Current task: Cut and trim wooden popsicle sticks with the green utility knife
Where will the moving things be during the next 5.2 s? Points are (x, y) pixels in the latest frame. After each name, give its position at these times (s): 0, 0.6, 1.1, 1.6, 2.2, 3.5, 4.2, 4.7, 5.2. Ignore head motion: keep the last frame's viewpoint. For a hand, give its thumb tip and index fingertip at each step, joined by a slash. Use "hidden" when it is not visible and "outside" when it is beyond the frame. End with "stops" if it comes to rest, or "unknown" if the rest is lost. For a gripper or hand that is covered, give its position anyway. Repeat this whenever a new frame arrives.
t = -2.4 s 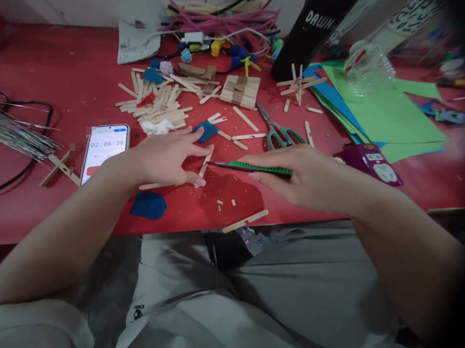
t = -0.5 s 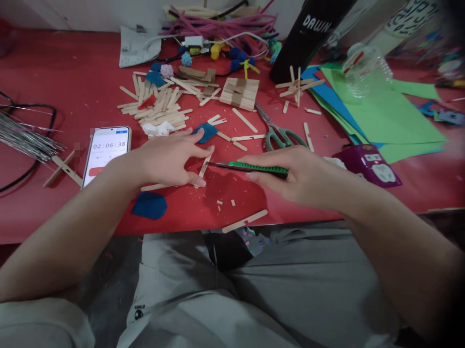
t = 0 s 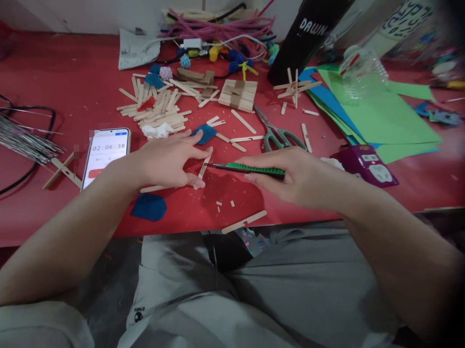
green utility knife: (251, 169) (253, 169) (251, 169) (250, 169) (254, 169) (251, 168) (250, 166) (259, 164) (263, 165)
notched wooden popsicle stick: (204, 167) (204, 167) (204, 167) (205, 167) (205, 167) (204, 168) (205, 167) (207, 169) (213, 170)
left hand: (203, 185)/(210, 155) (203, 186)/(211, 155) (203, 185)/(211, 154) (203, 185)/(210, 153) (203, 185)/(209, 153) (204, 186)/(211, 152) (204, 185)/(211, 152) (212, 185)/(210, 155) (213, 183)/(205, 160)
right hand: (247, 177)/(229, 167) (250, 176)/(230, 171) (249, 178)/(228, 166) (247, 177)/(229, 165) (250, 177)/(233, 174) (247, 176)/(229, 170) (246, 175)/(226, 168) (255, 168)/(240, 166) (261, 170)/(248, 168)

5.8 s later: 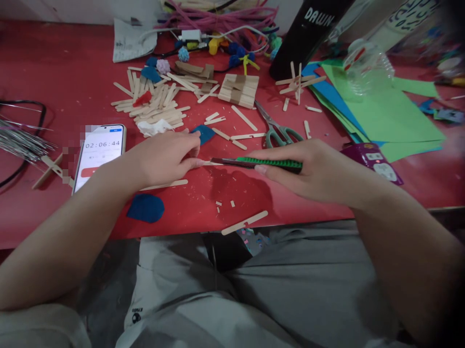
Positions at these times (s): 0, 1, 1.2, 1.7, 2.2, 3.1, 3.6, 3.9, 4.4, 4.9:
green utility knife: (262, 164) (258, 170) (257, 170) (254, 175) (253, 177) (253, 177) (253, 177) (251, 177) (249, 181) (248, 185)
left hand: (200, 160)/(192, 161) (202, 157)/(195, 151) stops
right hand: (260, 169)/(242, 165) (252, 176)/(236, 166) (253, 177)/(235, 166) (254, 178)/(237, 172) (253, 178)/(231, 169) (251, 180)/(229, 175) (251, 179)/(231, 169) (251, 179)/(229, 172) (250, 182)/(228, 179) (250, 188)/(228, 181)

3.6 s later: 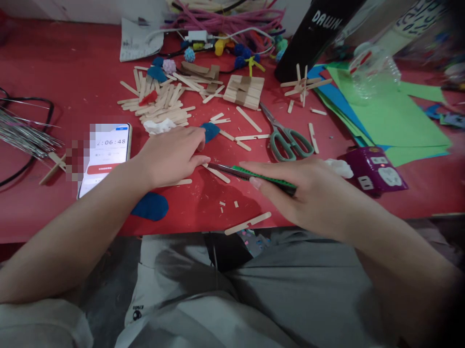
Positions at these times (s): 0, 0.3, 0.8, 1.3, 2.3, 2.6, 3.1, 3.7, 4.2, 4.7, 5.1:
green utility knife: (258, 178) (256, 178) (254, 182) (253, 186) (255, 182) (253, 184) (252, 186) (253, 188) (257, 183) (259, 181) (272, 170)
right hand: (256, 180)/(236, 170) (256, 180)/(234, 172) (255, 183)/(233, 179) (254, 189)/(233, 181) (255, 184)/(232, 176) (255, 187)/(232, 175) (258, 191)/(232, 177) (258, 193)/(235, 179) (257, 185)/(235, 175) (260, 182)/(242, 169) (268, 174)/(249, 159)

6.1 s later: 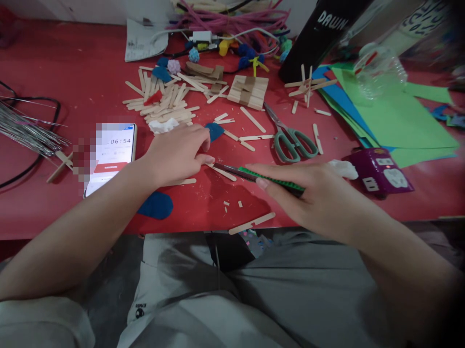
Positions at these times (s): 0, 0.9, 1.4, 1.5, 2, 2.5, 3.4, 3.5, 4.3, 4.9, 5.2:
green utility knife: (265, 180) (261, 183) (256, 185) (256, 186) (257, 188) (280, 168) (278, 164) (273, 166) (262, 170) (265, 172) (266, 174)
notched wooden popsicle stick: (219, 170) (219, 170) (218, 170) (219, 170) (219, 171) (218, 171) (219, 157) (217, 159) (214, 165) stops
left hand: (211, 157)/(204, 152) (211, 157)/(205, 152) (211, 156)/(205, 152) (211, 156)/(204, 152) (208, 155)/(204, 152) (208, 156)/(203, 154) (207, 162)/(193, 167) (207, 164)/(195, 166) (214, 185)/(220, 147) unknown
right hand: (263, 181)/(242, 168) (263, 186)/(239, 174) (259, 191)/(241, 184) (259, 191)/(242, 184) (262, 193)/(242, 180) (280, 174)/(264, 155) (275, 170)/(261, 155) (271, 171)/(257, 158) (259, 174)/(242, 164) (259, 176)/(245, 167) (260, 177)/(245, 169)

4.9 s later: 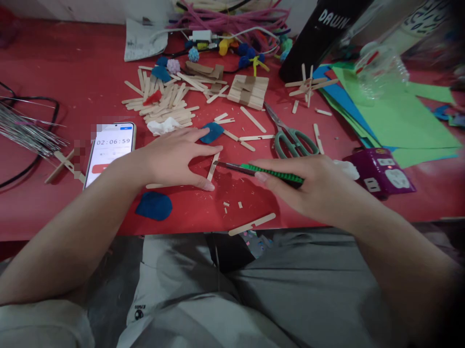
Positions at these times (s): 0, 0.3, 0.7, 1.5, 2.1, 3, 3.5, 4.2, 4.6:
green utility knife: (265, 173) (266, 174) (263, 175) (262, 178) (268, 174) (263, 176) (262, 166) (285, 151) (281, 168)
right hand: (259, 177)/(245, 168) (260, 177)/(245, 169) (259, 179)/(244, 171) (257, 181)/(243, 172) (262, 178)/(245, 168) (256, 179)/(242, 171) (275, 164)/(265, 152) (260, 148)/(253, 143) (244, 165)/(236, 162)

